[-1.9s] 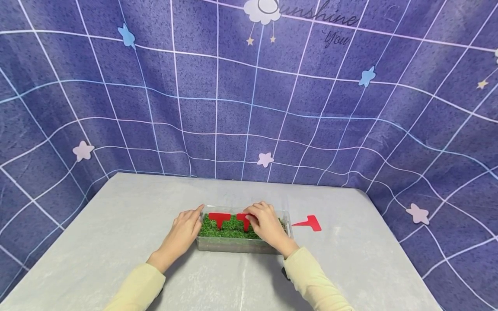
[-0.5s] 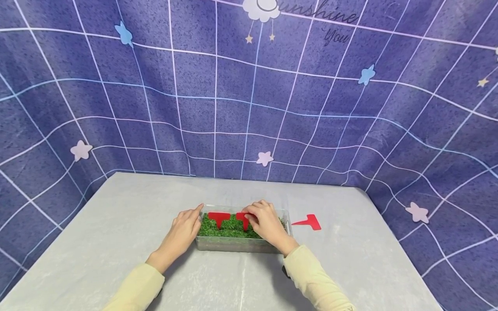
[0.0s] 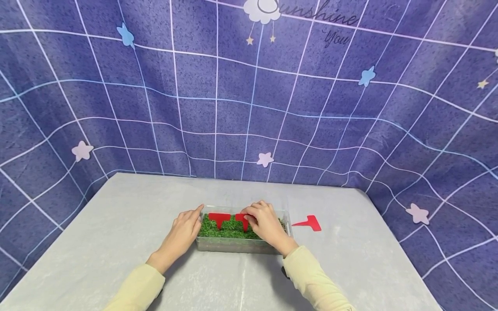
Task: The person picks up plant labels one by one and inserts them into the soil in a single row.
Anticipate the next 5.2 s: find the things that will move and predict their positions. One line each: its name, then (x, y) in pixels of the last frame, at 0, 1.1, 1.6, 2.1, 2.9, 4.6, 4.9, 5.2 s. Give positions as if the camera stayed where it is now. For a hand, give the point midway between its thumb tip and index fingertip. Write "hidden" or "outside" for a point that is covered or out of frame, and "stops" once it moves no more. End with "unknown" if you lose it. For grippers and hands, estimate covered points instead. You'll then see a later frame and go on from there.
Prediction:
right hand: (237, 216) (240, 213) (251, 209) (271, 206) (301, 212) (310, 223) stops

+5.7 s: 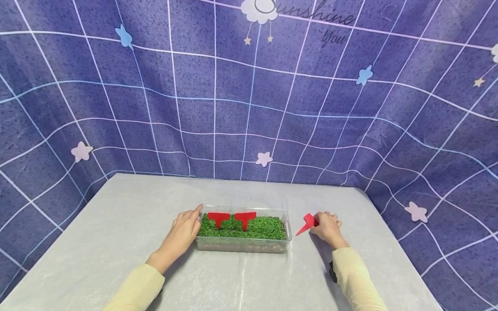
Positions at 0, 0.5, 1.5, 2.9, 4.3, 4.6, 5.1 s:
red T-shaped plant label: (309, 223) (309, 221) (308, 219) (303, 205) (285, 206) (280, 211) (276, 214)
right hand: (308, 226) (309, 222) (306, 215) (302, 202) (284, 204) (279, 208) (273, 211)

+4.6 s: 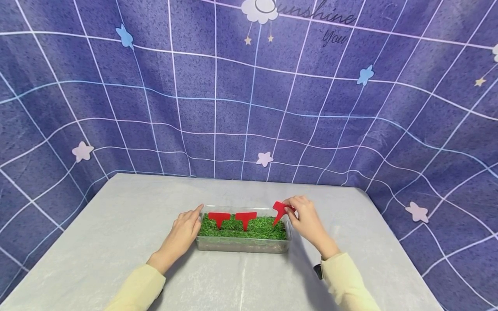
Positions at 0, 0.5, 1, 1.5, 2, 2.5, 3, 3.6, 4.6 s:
red T-shaped plant label: (280, 211) (276, 214) (273, 214) (272, 216) (271, 217) (271, 218) (270, 219) (270, 220) hidden
right hand: (279, 208) (273, 211) (270, 210) (268, 212) (267, 214) stops

